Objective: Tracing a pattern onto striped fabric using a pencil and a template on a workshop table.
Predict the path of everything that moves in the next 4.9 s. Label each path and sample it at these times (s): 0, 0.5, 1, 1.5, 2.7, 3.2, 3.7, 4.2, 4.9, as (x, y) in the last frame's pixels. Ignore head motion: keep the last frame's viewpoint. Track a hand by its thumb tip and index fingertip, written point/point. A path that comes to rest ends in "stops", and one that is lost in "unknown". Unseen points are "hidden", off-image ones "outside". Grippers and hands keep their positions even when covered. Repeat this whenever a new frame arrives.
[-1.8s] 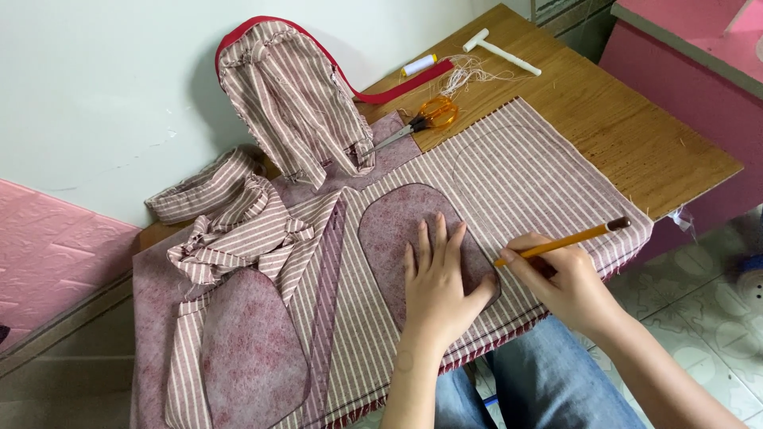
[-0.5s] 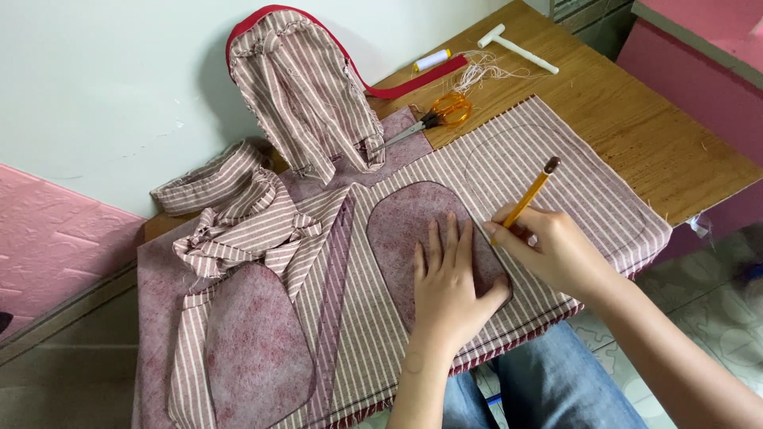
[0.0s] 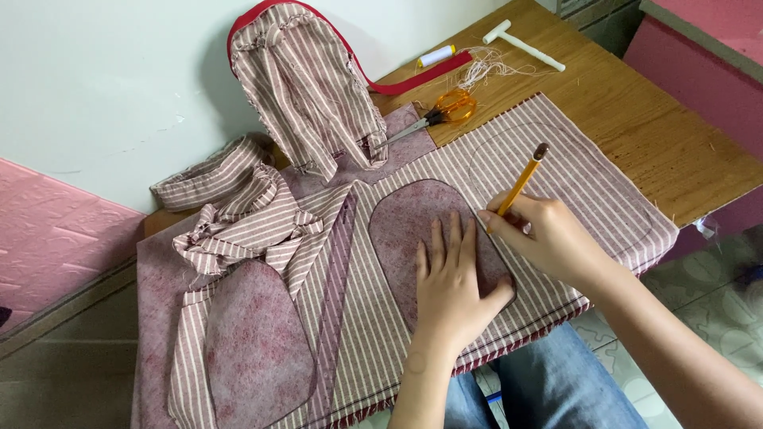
orange pencil: (517, 188) (507, 176) (540, 163) (524, 177) (521, 203) (523, 211) (529, 223) (544, 231) (634, 250)
right hand: (488, 223)/(484, 216) (478, 208)/(475, 203) (490, 191)/(490, 187) (479, 196)/(478, 191) (492, 232)/(485, 227) (497, 244)/(491, 242) (505, 258)/(499, 256) (518, 271)/(509, 264) (537, 268)/(566, 273)

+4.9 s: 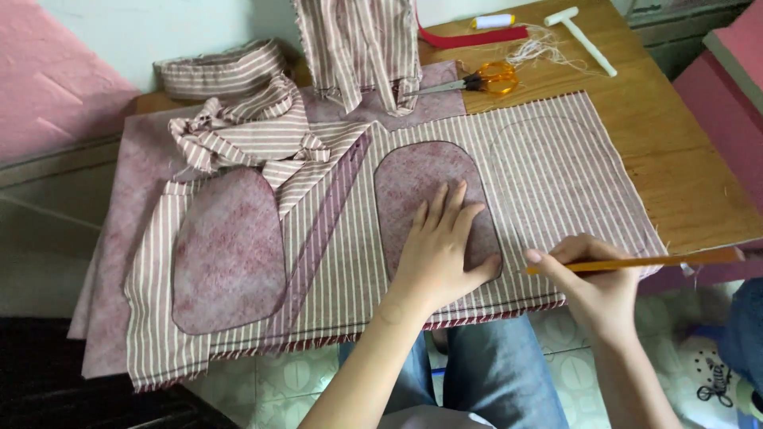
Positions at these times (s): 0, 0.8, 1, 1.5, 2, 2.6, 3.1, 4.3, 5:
orange pencil: (633, 262) (599, 250) (606, 254) (604, 263) (622, 237) (603, 243) (602, 244) (594, 262) (600, 264)
left hand: (497, 260)/(479, 206) (498, 264)/(479, 208) (497, 263)/(478, 208) (498, 265)/(479, 207) (499, 267)/(480, 209) (499, 266)/(491, 221) stops
right hand: (533, 256)/(559, 268) (511, 247)/(535, 276) (517, 244)/(540, 274) (515, 249)/(542, 279) (530, 228)/(542, 256) (520, 230)/(531, 260) (519, 234)/(534, 263) (507, 255)/(533, 283) (510, 253)/(534, 282)

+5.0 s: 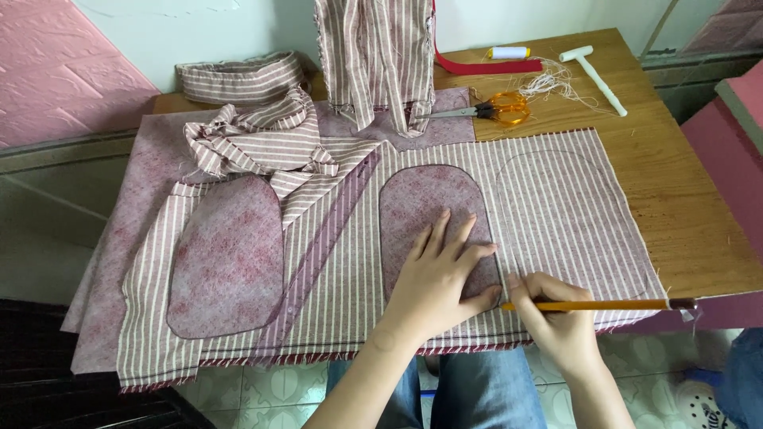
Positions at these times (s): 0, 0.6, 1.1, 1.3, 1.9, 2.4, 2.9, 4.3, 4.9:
orange pencil: (598, 305) (598, 303) (599, 301) (601, 299) (599, 303) (606, 288) (602, 289) (598, 292) (598, 249)
right hand: (509, 284)/(531, 316) (512, 280)/(534, 314) (515, 277)/(536, 312) (516, 278)/(535, 311) (513, 280)/(533, 314) (521, 267)/(535, 301) (519, 268)/(536, 302) (516, 275)/(536, 308) (517, 232)/(529, 264)

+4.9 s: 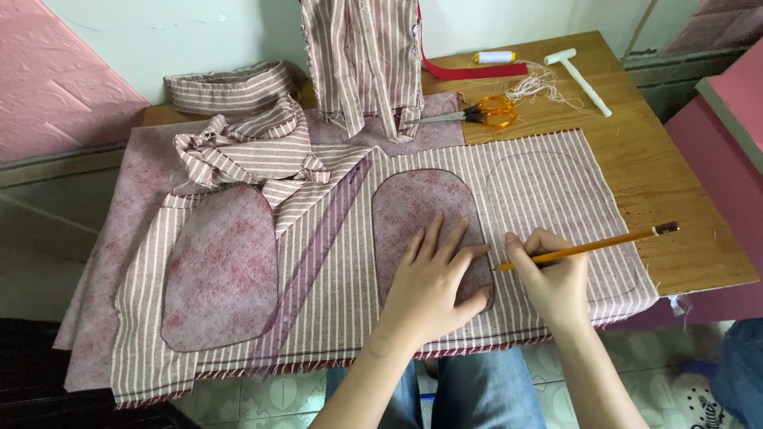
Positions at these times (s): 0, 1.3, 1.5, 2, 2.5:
orange pencil: (587, 247) (571, 254) (569, 255) (566, 255) (581, 252)
right hand: (508, 232)/(520, 263) (505, 254)/(519, 278) (506, 256)/(519, 282) (505, 260)/(519, 286) (511, 245)/(527, 276)

